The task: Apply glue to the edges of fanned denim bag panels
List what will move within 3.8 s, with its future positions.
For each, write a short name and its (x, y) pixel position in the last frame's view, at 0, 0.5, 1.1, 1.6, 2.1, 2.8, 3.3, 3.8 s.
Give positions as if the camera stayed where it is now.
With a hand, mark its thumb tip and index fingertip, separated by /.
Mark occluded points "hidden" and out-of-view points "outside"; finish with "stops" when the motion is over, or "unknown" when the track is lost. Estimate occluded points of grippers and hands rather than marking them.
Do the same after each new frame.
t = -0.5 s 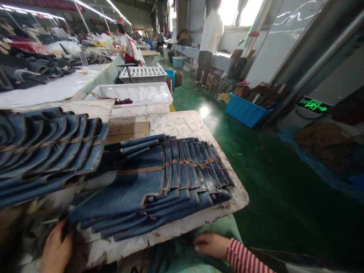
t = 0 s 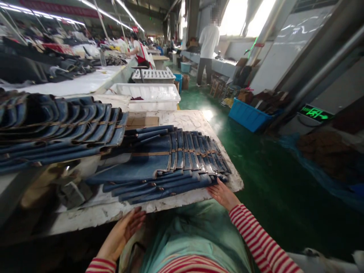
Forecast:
fanned stack of denim bag panels: (164, 164) (164, 162) (168, 165) (168, 138) (168, 119) (163, 121) (161, 117) (161, 116)
denim bag panel with tan stripe: hidden hidden hidden hidden hidden (190, 124) (189, 121) (193, 155)
left hand: (137, 211)/(139, 207) (146, 188)/(153, 193) (150, 188)/(148, 185) unknown
right hand: (216, 179)/(211, 182) (209, 173)/(204, 176) (206, 178)/(203, 179) unknown

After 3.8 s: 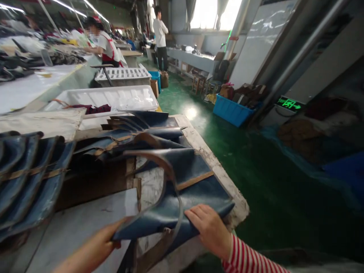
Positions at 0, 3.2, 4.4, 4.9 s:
denim bag panel with tan stripe: (182, 197) (175, 200) (212, 197) (206, 188)
right hand: (194, 225)/(184, 214) (209, 201)/(211, 201) (236, 184)/(234, 179) (213, 203)/(206, 191)

